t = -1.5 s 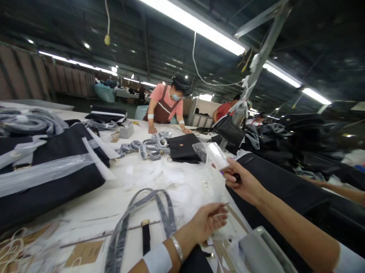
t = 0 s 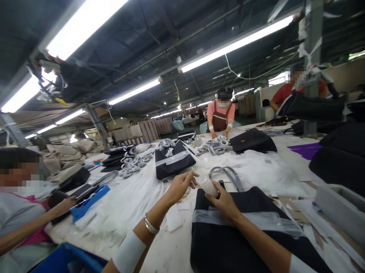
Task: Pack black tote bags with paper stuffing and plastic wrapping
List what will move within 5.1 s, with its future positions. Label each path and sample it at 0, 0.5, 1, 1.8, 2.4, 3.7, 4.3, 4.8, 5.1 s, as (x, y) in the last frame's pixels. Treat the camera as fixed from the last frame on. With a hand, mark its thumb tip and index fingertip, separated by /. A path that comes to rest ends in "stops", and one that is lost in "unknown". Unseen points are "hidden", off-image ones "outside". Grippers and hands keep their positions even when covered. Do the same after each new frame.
left hand: (194, 171)/(200, 177) (206, 189)/(209, 188) (202, 179)/(200, 175) (209, 189)/(209, 181) (208, 182)/(200, 171) (209, 189)/(205, 180) (188, 186)/(185, 179) (210, 193)/(202, 175) (215, 188)/(209, 176)
right hand: (206, 193)/(208, 180) (212, 194)/(212, 181) (213, 190)/(215, 179) (211, 194)/(211, 181) (214, 193)/(213, 181) (212, 195)/(210, 182) (214, 188)/(217, 180) (214, 188)/(215, 180) (214, 192)/(216, 176)

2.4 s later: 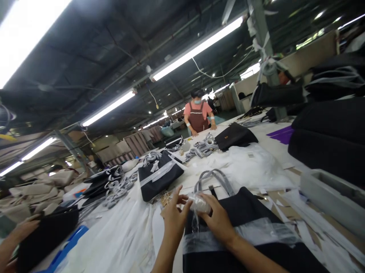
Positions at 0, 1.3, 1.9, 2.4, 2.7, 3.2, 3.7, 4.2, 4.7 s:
plastic-wrapped pack of tape rolls: (200, 204) (197, 205) (202, 198) (199, 199) (199, 199) (249, 182) hidden hidden hidden
left hand: (191, 199)/(183, 186) (194, 207)/(189, 196) (172, 208)/(168, 200) (195, 212)/(186, 190) (201, 204)/(195, 189) (249, 175)/(242, 171) (256, 137)/(255, 139) (185, 173)/(187, 170) (183, 234)/(182, 217)

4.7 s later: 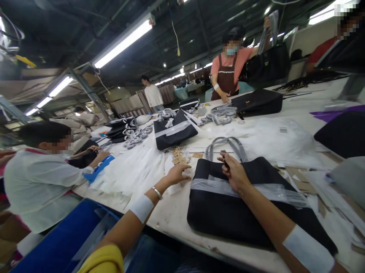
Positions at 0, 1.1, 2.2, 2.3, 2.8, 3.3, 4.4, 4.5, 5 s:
small clear tape roll: hidden (201, 152) (206, 156) (206, 156) (209, 161) (212, 162) (205, 161) stops
black tape dispenser spool: (226, 164) (216, 156) (220, 156) (220, 155) (216, 157) (216, 159) (211, 162) stops
left hand: (192, 178)/(192, 167) (197, 148)/(201, 148) (202, 151)/(208, 154) (201, 152)/(208, 155) (207, 154)/(212, 157) (211, 157)/(213, 158) (209, 164)/(209, 154) stops
right hand: (226, 153)/(221, 153) (218, 160)/(215, 153) (220, 158)/(219, 150) (220, 158)/(218, 152) (216, 160)/(215, 153) (216, 161)/(215, 154) (213, 165)/(210, 157) stops

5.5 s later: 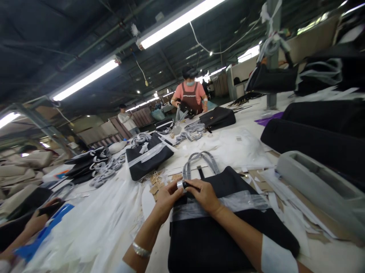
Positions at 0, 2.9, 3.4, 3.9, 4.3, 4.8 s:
small clear tape roll: (180, 185) hidden hidden hidden (150, 236) (182, 187)
black tape dispenser spool: (185, 185) hidden hidden hidden (153, 242) (185, 185)

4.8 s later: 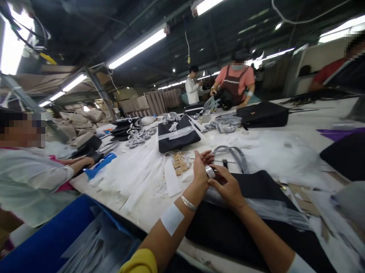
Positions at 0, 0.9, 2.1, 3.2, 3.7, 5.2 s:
small clear tape roll: (210, 172) (225, 165) (225, 164) (226, 165) (229, 163) (227, 161)
black tape dispenser spool: (214, 171) (225, 165) (226, 166) (226, 165) (229, 161) (227, 161)
left hand: (196, 150)/(211, 152) (224, 161)/(225, 157) (224, 163)/(223, 158) (224, 168)/(224, 157) (224, 165)/(224, 163) (223, 165)/(225, 159)
right hand: (208, 179)/(210, 166) (231, 164)/(227, 160) (230, 164)/(228, 160) (234, 162)/(227, 159) (235, 163)/(233, 156) (230, 162)/(228, 155)

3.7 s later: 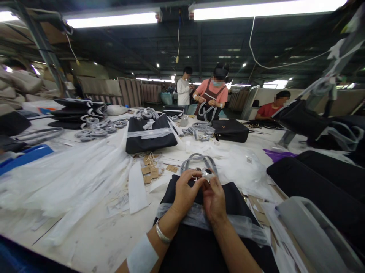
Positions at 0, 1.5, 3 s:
small clear tape roll: (208, 175) (206, 174) (340, 234)
left hand: (203, 178)/(203, 175) (201, 177)/(203, 170) (219, 200)/(221, 198)
right hand: (213, 176)/(211, 167) (210, 176)/(207, 167) (345, 250)/(321, 221)

